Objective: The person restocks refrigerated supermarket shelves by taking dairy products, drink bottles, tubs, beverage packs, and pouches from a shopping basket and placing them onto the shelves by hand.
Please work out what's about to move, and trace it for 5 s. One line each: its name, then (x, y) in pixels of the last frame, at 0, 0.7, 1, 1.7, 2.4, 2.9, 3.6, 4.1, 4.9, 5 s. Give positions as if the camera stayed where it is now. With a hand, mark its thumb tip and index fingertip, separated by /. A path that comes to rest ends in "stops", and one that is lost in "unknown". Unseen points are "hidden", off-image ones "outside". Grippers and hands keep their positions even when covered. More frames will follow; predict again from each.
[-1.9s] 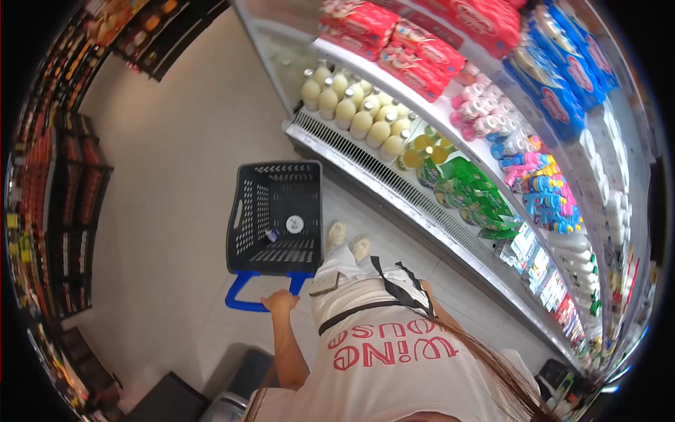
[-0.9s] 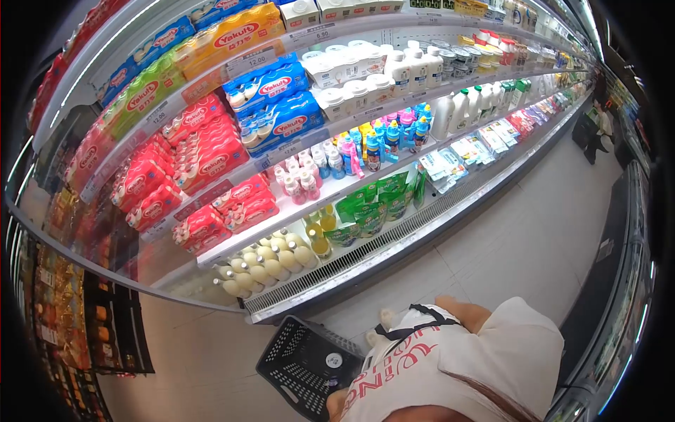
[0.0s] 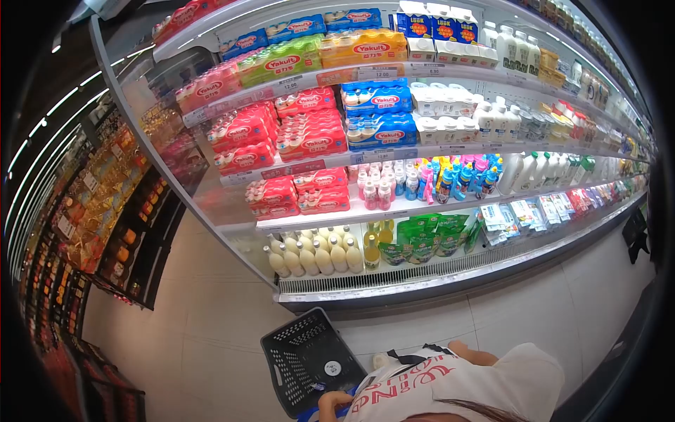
black shopping basket with blue handle: (312, 364) (345, 371) (357, 381) (342, 386) (342, 386) (342, 386) (341, 389) (361, 384) (416, 398) (422, 392)
white blueberry yogurt tub: (332, 368) (332, 368) (332, 368) (332, 368) (350, 377) (378, 371) (418, 356) (479, 344) (559, 287) (561, 275)
left hand: (357, 401)/(352, 407) (368, 401)/(362, 407) (383, 410)/(377, 416) (356, 394)/(352, 395) (349, 369)/(340, 368) (400, 363)/(387, 337) outside (416, 405)/(403, 411) (480, 380)/(471, 387) (488, 374)/(479, 381)
right hand: (447, 349)/(448, 348) (478, 369)/(478, 368) (487, 369)/(486, 368) (483, 360)/(486, 361) (460, 333)/(460, 334) (425, 369)/(406, 348) (508, 367)/(480, 342) (560, 360)/(544, 336) (614, 288)/(599, 274) (615, 277)/(601, 263)

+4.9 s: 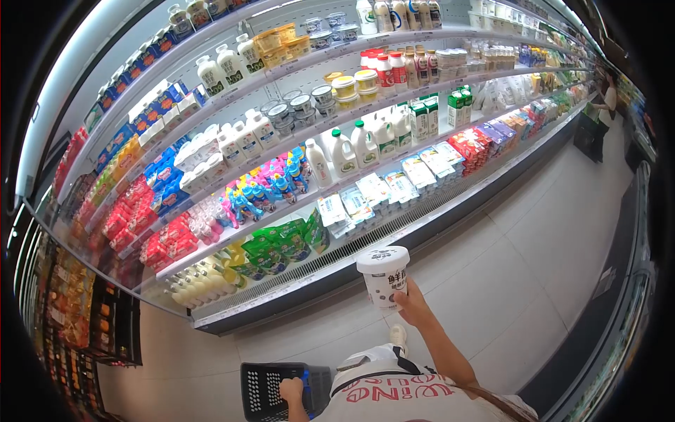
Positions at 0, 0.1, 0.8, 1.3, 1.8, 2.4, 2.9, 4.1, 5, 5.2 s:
black shopping basket with blue handle: (285, 392) (288, 386) (336, 360) (382, 357) (414, 309) (478, 268) (505, 241) (521, 197) (534, 194) (534, 186)
white blueberry yogurt tub: (385, 276) (388, 257) (470, 184) (526, 143) (529, 118) (535, 91) (545, 97) (547, 87) (547, 73) (547, 73)
left hand: (293, 380)/(291, 385) (299, 375)/(296, 380) (369, 339)/(364, 345) (405, 309)/(400, 319) (440, 276)/(438, 284) (497, 226)/(496, 233) (517, 202)/(517, 208) (536, 178)/(536, 183) (549, 179)/(547, 184) (548, 172)/(546, 178)
right hand: (395, 297)/(385, 270) (394, 278)/(387, 252) (470, 207)/(465, 185) (526, 155)/(523, 144) (531, 128)/(525, 122) (533, 105)/(541, 91) (551, 102)/(539, 104) (553, 92)/(541, 94) (549, 78)/(545, 77) (550, 77)/(546, 77)

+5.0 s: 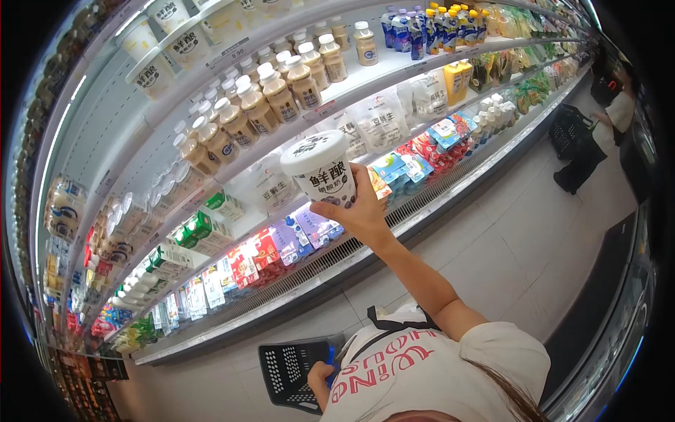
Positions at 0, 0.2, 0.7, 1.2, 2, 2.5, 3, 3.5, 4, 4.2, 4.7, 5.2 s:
black shopping basket with blue handle: (301, 371) (300, 364) (321, 348) stops
white blueberry yogurt tub: (323, 172) (337, 161) (396, 65) outside outside outside stops
left hand: (333, 364)/(328, 368) (332, 357)/(326, 361) (389, 88)/(362, 77) outside outside outside outside outside outside outside outside outside
right hand: (314, 208)/(337, 169) (330, 192)/(351, 159) (394, 89)/(407, 66) (415, 16)/outside outside outside outside outside outside outside stops

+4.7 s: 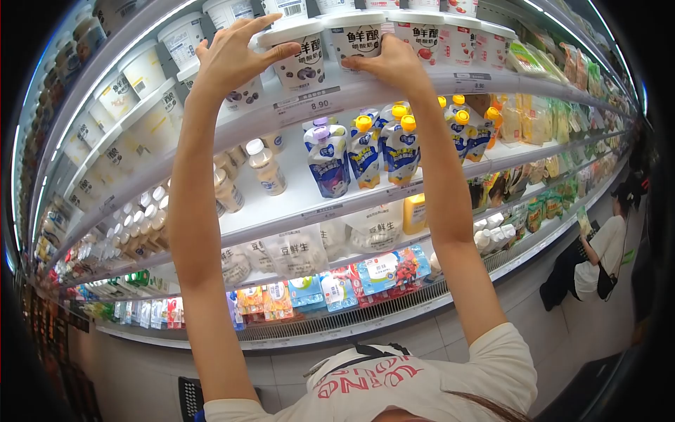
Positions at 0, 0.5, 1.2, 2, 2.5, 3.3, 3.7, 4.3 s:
black shopping basket with blue handle: (196, 401) (196, 401) (196, 401) (185, 415) (201, 419) (208, 420) stops
purple yogurt pouch with spout: hidden hidden hidden outside outside (220, 419) (172, 415) (174, 399)
left hand: (287, 51)/(271, 24) (278, 54)/(270, 30) (272, 351)/(262, 344) outside outside (214, 419)/outside (162, 416)/(163, 414) outside
right hand: (345, 67)/(370, 51) (342, 69)/(365, 55) (333, 214)/(342, 200) (207, 419)/(194, 414) outside (198, 409)/(198, 406) (172, 418)/(165, 407) (163, 394)/(169, 389)

